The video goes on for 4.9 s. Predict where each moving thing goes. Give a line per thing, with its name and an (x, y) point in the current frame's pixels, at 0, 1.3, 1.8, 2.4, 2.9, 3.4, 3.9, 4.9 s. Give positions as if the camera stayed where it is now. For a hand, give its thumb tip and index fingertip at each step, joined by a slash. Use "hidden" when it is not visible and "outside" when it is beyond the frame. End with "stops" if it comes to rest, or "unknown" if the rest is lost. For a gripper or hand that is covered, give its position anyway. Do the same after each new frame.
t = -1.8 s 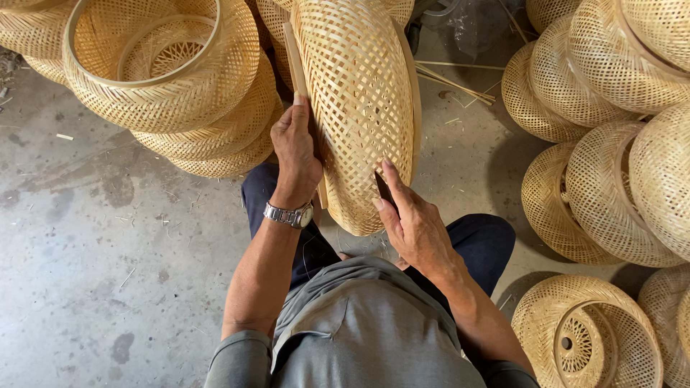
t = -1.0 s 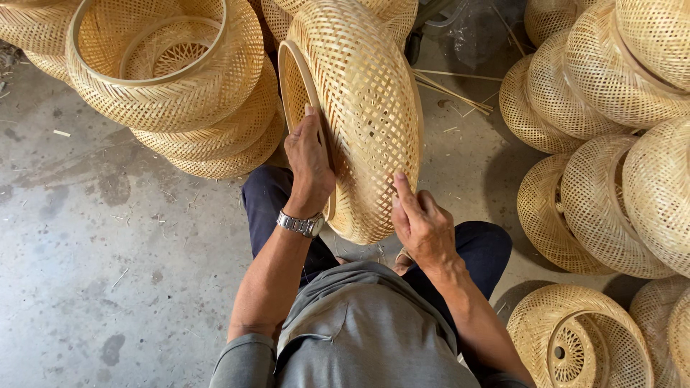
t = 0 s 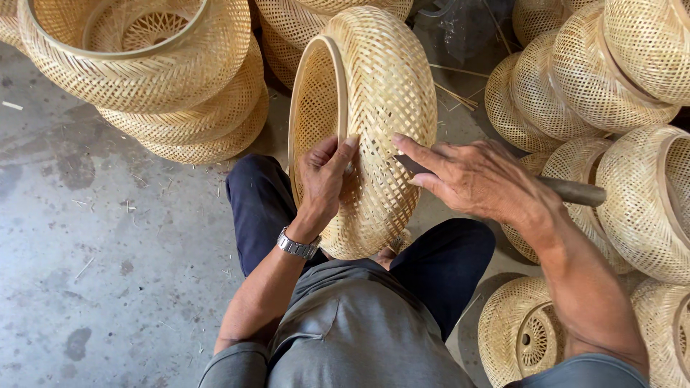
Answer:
round woven bamboo lampshade: (363, 131) (377, 143) (372, 144) (382, 149) stops
knife with wooden handle: (501, 178) (511, 182) (518, 177) (539, 162) (544, 168) (538, 170) (624, 126) (534, 178)
left hand: (351, 142)/(356, 141) (368, 156)/(371, 166) (371, 161)/(372, 168) (401, 194)/(397, 182) (402, 199)/(399, 185) (403, 199)/(399, 187) (402, 194)/(397, 189) (402, 193)/(399, 176)
right hand: (418, 185)/(397, 134) (412, 197)/(383, 174) (434, 174)/(407, 132) (433, 180)/(401, 143) (433, 186)/(408, 154) (430, 178)/(409, 159) (505, 105)/(502, 52) (430, 191)/(408, 166)

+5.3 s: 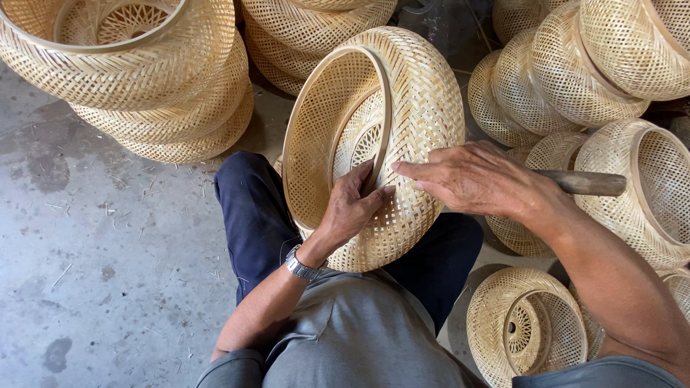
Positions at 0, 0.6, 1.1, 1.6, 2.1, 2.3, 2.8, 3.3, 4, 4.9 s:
knife with wooden handle: (517, 179) (514, 203) (510, 189) (511, 161) (516, 187) (514, 185) (519, 184) (510, 166) (511, 176) (530, 160)
left hand: (391, 189)/(389, 175) (391, 187)/(390, 176) (381, 179)/(389, 175) (382, 181)/(390, 176) (371, 169)/(380, 169) (367, 167)/(376, 167) (368, 167)/(376, 166) (370, 170)/(376, 167) (376, 177)/(384, 171) (365, 172)/(371, 166)
right hand: (419, 189)/(396, 171) (434, 194)/(398, 177) (428, 184)/(402, 140) (410, 175)/(388, 139) (426, 192)/(403, 149) (419, 194)/(396, 151) (416, 192)/(391, 166) (433, 134)/(408, 106) (420, 194)/(398, 165) (454, 126)/(448, 77)

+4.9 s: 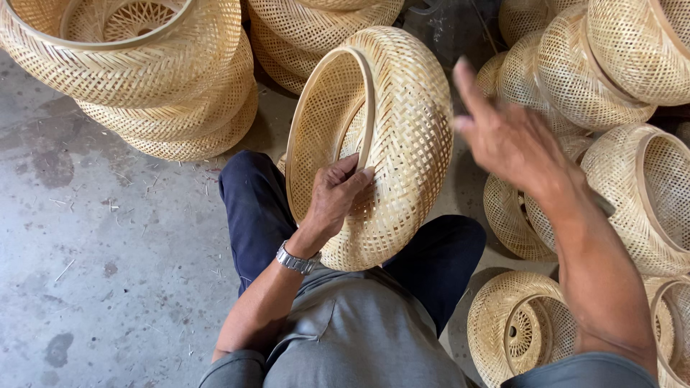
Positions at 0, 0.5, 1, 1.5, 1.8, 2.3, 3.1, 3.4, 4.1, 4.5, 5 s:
round woven bamboo lampshade: (370, 147) (367, 145) (364, 141) (354, 137) (353, 134) (357, 137) (346, 138) (347, 140) (343, 140) (347, 140) (352, 139)
knife with wooden handle: (536, 162) (496, 193) (506, 157) (445, 223) (444, 225) (448, 228) (452, 232) (425, 230) (445, 212) (445, 210) (446, 241)
left hand: (369, 172)/(376, 166) (357, 157)/(365, 145) (349, 152)/(358, 146) (352, 136)/(357, 132) (361, 139)/(365, 134) (364, 143)/(368, 133) (318, 134)/(323, 124) (319, 137)/(323, 125) (309, 134)/(313, 123) (323, 137)/(329, 122) (356, 147)/(361, 133)
right hand: (460, 127)/(454, 77) (423, 194)/(401, 150) (442, 138)/(425, 106) (405, 176)/(408, 130) (408, 171)/(414, 132) (409, 184)/(416, 143) (427, 178)/(433, 140) (388, 187)/(394, 142) (407, 183)/(407, 146) (409, 180)/(411, 136) (396, 182)/(402, 130)

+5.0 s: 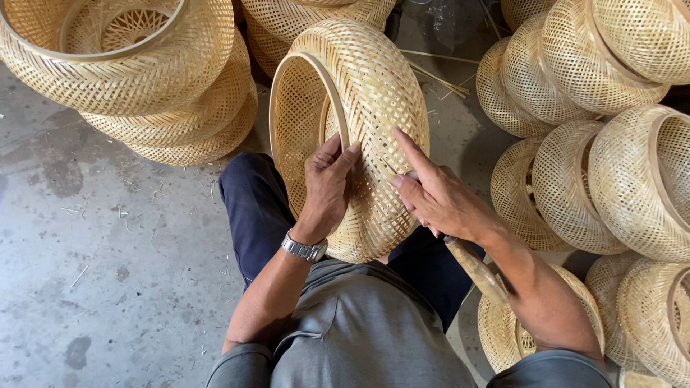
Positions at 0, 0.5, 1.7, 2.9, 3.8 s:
round woven bamboo lampshade: (350, 138) (343, 135) (369, 140) (366, 143) (364, 144)
knife with wooden handle: (448, 239) (469, 196) (519, 196) (509, 201) (484, 214)
left hand: (355, 146)/(359, 131) (343, 138)/(347, 124) (372, 132)/(377, 118) (368, 134)/(371, 117) (368, 135)/(371, 122)
right hand: (395, 180)/(399, 127) (453, 139)/(453, 119) (432, 186)/(418, 138) (426, 188)/(411, 145) (415, 194)/(408, 139)

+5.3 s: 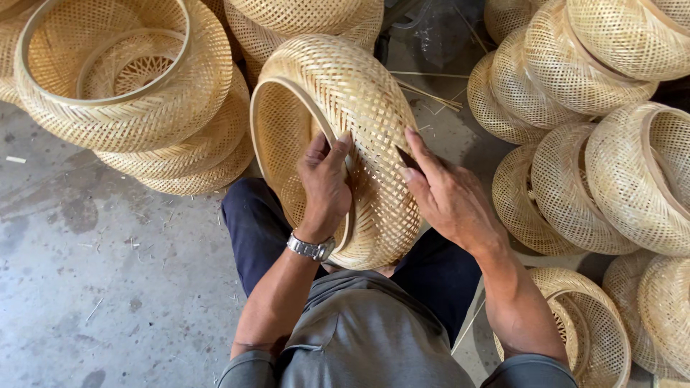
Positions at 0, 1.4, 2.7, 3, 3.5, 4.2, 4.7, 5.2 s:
round woven bamboo lampshade: (337, 151) (344, 150) (348, 163) (365, 147) (365, 156) stops
knife with wooden handle: (445, 211) (481, 196) (463, 234) (471, 240) (467, 245) (463, 246) (465, 250) (513, 212)
left hand: (345, 138)/(343, 123) (334, 130)/(340, 121) (365, 170)/(363, 136) (411, 180)/(396, 126) (428, 191)/(405, 139) (427, 195)/(397, 142) (427, 195)/(405, 144) (422, 191)/(398, 142)
right hand: (410, 176)/(415, 133) (469, 137)/(476, 116) (456, 177)/(445, 161) (454, 196)/(455, 162) (434, 198)/(458, 149) (427, 197)/(445, 146) (430, 199)/(437, 157) (521, 144)/(532, 116)

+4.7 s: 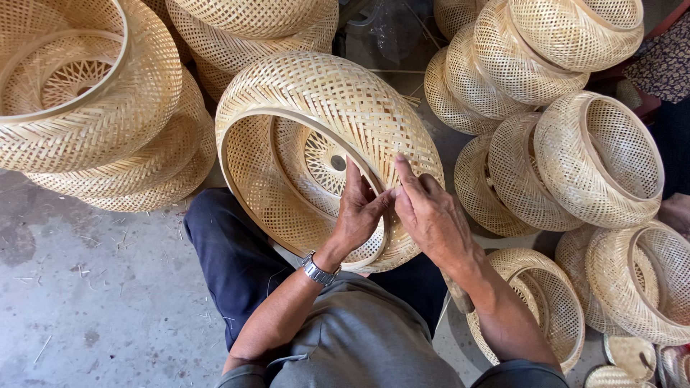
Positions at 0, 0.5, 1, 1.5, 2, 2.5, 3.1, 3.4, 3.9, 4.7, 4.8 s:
knife with wooden handle: (436, 242) (476, 201) (446, 235) (453, 227) (455, 235) (451, 239) (446, 237) (458, 231) (482, 210) (441, 229) (440, 231)
left hand: (395, 192)/(368, 143) (389, 189)/(361, 141) (387, 191)/(360, 144) (385, 193)/(358, 142) (382, 193)/(349, 139) (384, 192)/(356, 143) (385, 192)/(363, 148) (386, 189)/(362, 145) (372, 185)/(347, 139) (359, 174)/(337, 136) (360, 174)/(339, 137)
right hand: (397, 196)/(400, 154) (477, 135)/(486, 108) (396, 188)/(396, 135) (396, 195)/(385, 156) (397, 187)/(395, 131) (399, 195)/(400, 142) (393, 198)/(392, 152) (407, 192)/(403, 156) (453, 155)/(464, 110) (393, 196)/(393, 143) (391, 195)/(392, 142)

